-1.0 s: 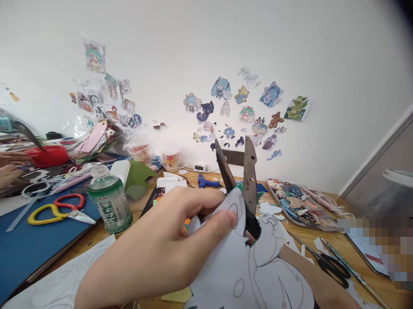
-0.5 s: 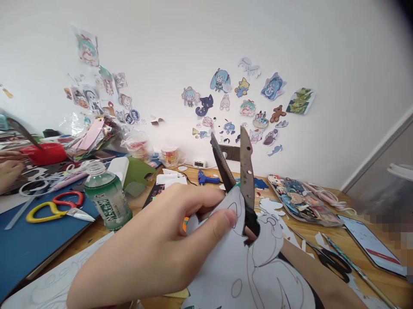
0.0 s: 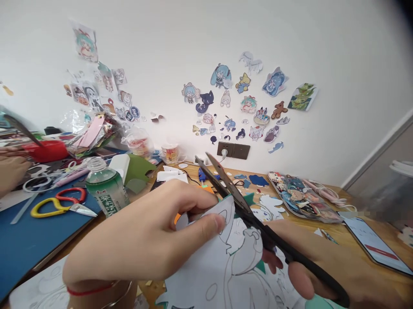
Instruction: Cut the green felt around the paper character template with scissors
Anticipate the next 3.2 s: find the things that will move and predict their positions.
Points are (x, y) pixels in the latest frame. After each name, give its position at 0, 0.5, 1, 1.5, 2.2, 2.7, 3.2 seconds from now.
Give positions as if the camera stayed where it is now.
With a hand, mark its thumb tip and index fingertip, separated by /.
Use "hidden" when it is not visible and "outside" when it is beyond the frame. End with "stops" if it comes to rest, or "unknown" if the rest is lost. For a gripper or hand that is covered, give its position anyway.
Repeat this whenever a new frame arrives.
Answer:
large black scissors: (248, 218) (251, 184) (255, 181) (271, 189) (260, 191) (260, 189) (251, 193)
white paper character template: (227, 264) (214, 229) (227, 207) (253, 206) (250, 208) stops
dark green felt piece: (242, 215) (213, 250) (211, 237) stops
left hand: (223, 214)/(214, 224) (232, 214)/(214, 215) (241, 189)/(229, 193) (230, 197)/(227, 194) (228, 203)/(225, 201) (229, 204)/(226, 201) (232, 204)/(230, 198)
right hand: (316, 297)/(279, 267) (232, 215)/(244, 212) (237, 204)/(246, 201) (261, 193)/(261, 194) (258, 202)/(260, 199) (260, 202)/(260, 200) (256, 202)/(258, 200)

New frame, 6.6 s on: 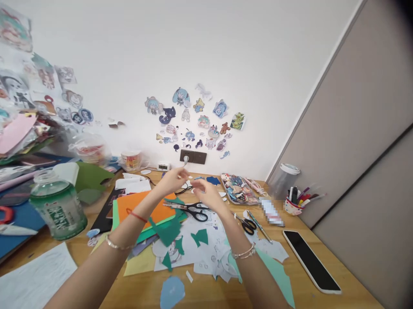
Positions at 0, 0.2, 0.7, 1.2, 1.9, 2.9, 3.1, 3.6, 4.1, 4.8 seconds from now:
left hand: (194, 177)/(192, 177) (198, 184)/(197, 183) (203, 177)/(198, 177) (202, 182)/(198, 180) (203, 194)/(197, 193) (200, 195)/(194, 191) (201, 194)/(195, 191) (201, 189)/(194, 189) stops
right hand: (189, 187)/(189, 184) (193, 186)/(192, 183) (205, 178)/(205, 172) (206, 183)/(209, 167) (208, 195)/(201, 175) (205, 192)/(202, 176) (206, 192)/(204, 178) (208, 189)/(210, 182) (207, 189)/(209, 180) (206, 188)/(209, 178)

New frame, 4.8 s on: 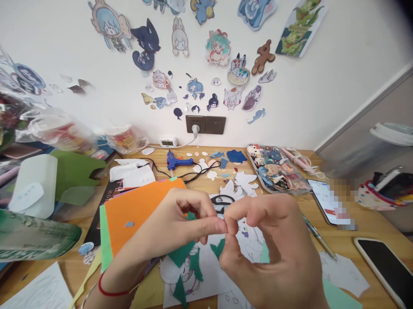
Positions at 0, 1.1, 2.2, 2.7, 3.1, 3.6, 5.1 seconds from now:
left hand: (223, 225)/(212, 232) (224, 217)/(215, 236) (226, 221)/(210, 252) (210, 271)/(224, 283) (210, 255)/(218, 269) (215, 196)/(213, 195) (214, 197)/(216, 198)
right hand: (239, 236)/(251, 229) (236, 239)/(254, 242) (243, 246)/(250, 272) (244, 272)/outside (237, 251)/(236, 281) (216, 204)/(212, 203) (220, 200)/(212, 196)

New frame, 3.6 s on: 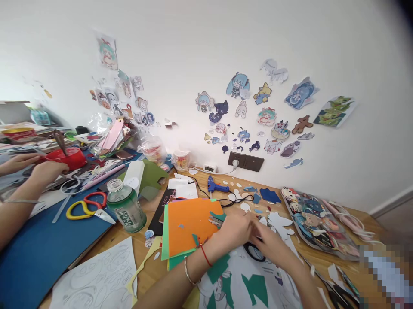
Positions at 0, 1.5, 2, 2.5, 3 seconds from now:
large black scissors: (218, 222) (218, 222) (220, 222) (210, 224) (213, 223)
white paper character template: (279, 223) (279, 223) (279, 223) (260, 234) (284, 218)
left hand: (253, 225)/(250, 224) (248, 228)/(249, 230) (245, 216)/(240, 213) (232, 214)/(226, 207) (238, 222)/(234, 213)
right hand: (252, 233)/(249, 232) (254, 232)/(246, 226) (287, 227)/(281, 225) (259, 239)/(259, 229) (284, 226)/(287, 213)

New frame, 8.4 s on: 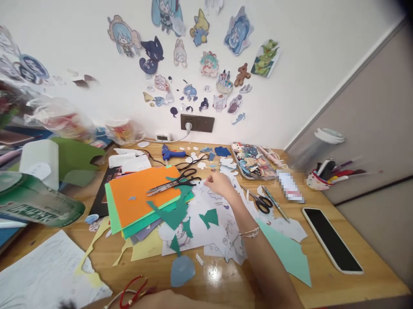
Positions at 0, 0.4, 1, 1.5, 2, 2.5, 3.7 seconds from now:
white paper character template: hidden hidden (323, 238) (327, 225) hidden hidden (212, 259)
mint green felt sheet: (284, 249) (284, 249) (289, 245) (309, 227) (395, 226) (308, 217) (197, 249)
right hand: (204, 182)/(206, 182) (247, 191)/(248, 188) (323, 241)/(326, 237) (334, 230)/(335, 228) unknown

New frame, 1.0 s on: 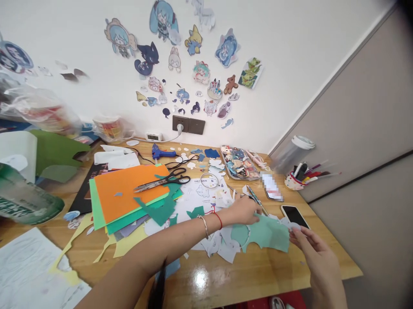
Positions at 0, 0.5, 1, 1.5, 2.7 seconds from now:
white paper character template: (292, 227) (295, 215) hidden hidden (196, 249)
mint green felt sheet: (265, 233) (280, 215) (334, 205) (274, 199) (182, 238)
left hand: (260, 221)/(258, 215) (263, 205)/(262, 200) (269, 188)/(263, 175) (239, 188)/(239, 187) (186, 247)/(188, 254)
right hand: (293, 229)/(296, 228) (301, 219)/(303, 218) unknown

